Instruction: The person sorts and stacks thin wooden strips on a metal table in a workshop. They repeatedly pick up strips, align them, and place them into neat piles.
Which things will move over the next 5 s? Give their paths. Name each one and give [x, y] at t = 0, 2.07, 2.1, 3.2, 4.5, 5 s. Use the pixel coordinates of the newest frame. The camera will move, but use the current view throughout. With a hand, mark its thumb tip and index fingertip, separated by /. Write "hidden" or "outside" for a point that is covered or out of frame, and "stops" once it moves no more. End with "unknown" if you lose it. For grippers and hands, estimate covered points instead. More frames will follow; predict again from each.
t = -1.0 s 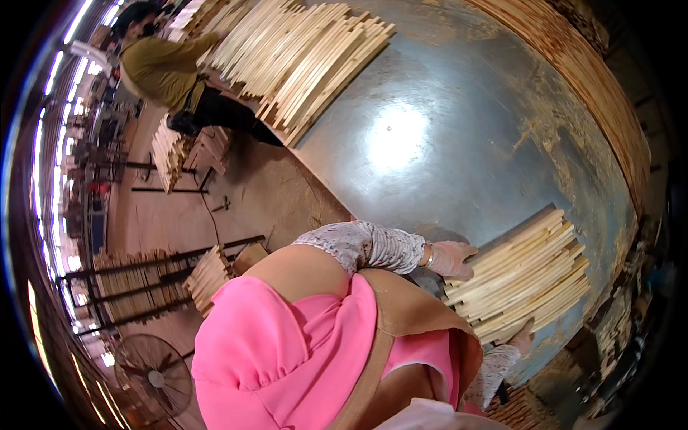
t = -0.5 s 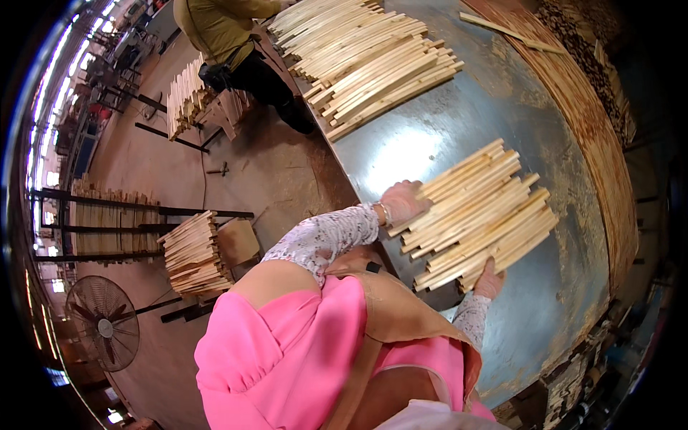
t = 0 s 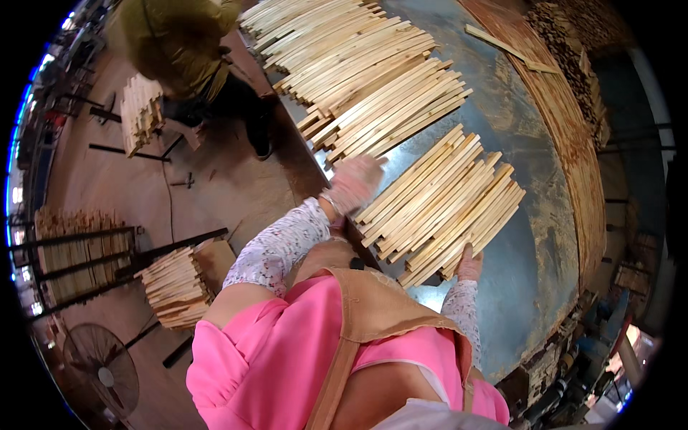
bundle of pale wooden strips: [441, 206] [456, 203] [456, 203] [456, 203] [415, 171] [411, 170]
single thin wooden strip: hidden [427, 148] [426, 146] [381, 117] [386, 103] [386, 103]
left hand: [376, 167]/[375, 157] [357, 211]/[353, 194] [354, 210]/[350, 194] [329, 204]/[327, 194] [356, 160]/[348, 146] [338, 200]/[325, 174]
right hand: [469, 242]/[474, 241] [386, 161]/[392, 159] [383, 160]/[388, 158] [362, 134]/[368, 130] [438, 212]/[445, 212] [442, 206]/[446, 201]

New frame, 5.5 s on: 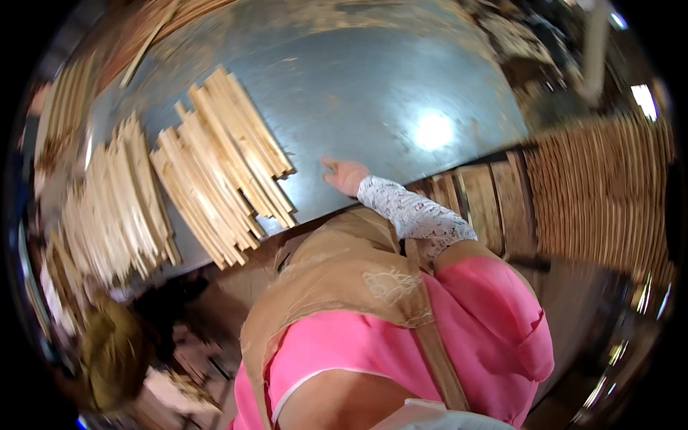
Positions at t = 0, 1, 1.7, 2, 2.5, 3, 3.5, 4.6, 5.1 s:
left hand: [285, 298]/[278, 293] [332, 261]/[326, 254] [464, 264]/[459, 258] [482, 280]/[478, 274] [491, 322]/[488, 315] [526, 359]/[521, 357] [555, 346]/[550, 346] [592, 287]/[589, 286] [600, 264]/[597, 263]
right hand: [327, 177]/[328, 161] [398, 341]/[391, 345] [412, 353]/[402, 352] [400, 361]/[390, 359] [442, 390]/[435, 389] [515, 367]/[513, 363] [540, 354]/[536, 352] [585, 292]/[583, 290] [597, 281]/[595, 281]

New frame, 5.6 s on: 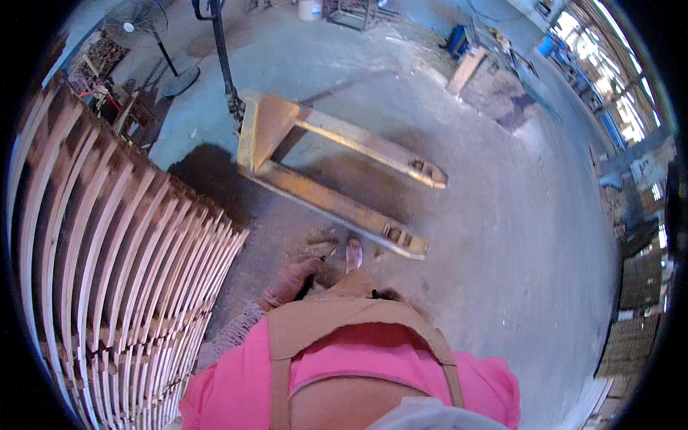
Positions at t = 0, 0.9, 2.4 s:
black face mask with straps: [305, 286] [466, 97] outside
left hand: [320, 269]/[324, 269] [311, 112]/[310, 119] outside
right hand: [409, 326]/[407, 324] [458, 95]/[457, 96] outside/[372, 1]

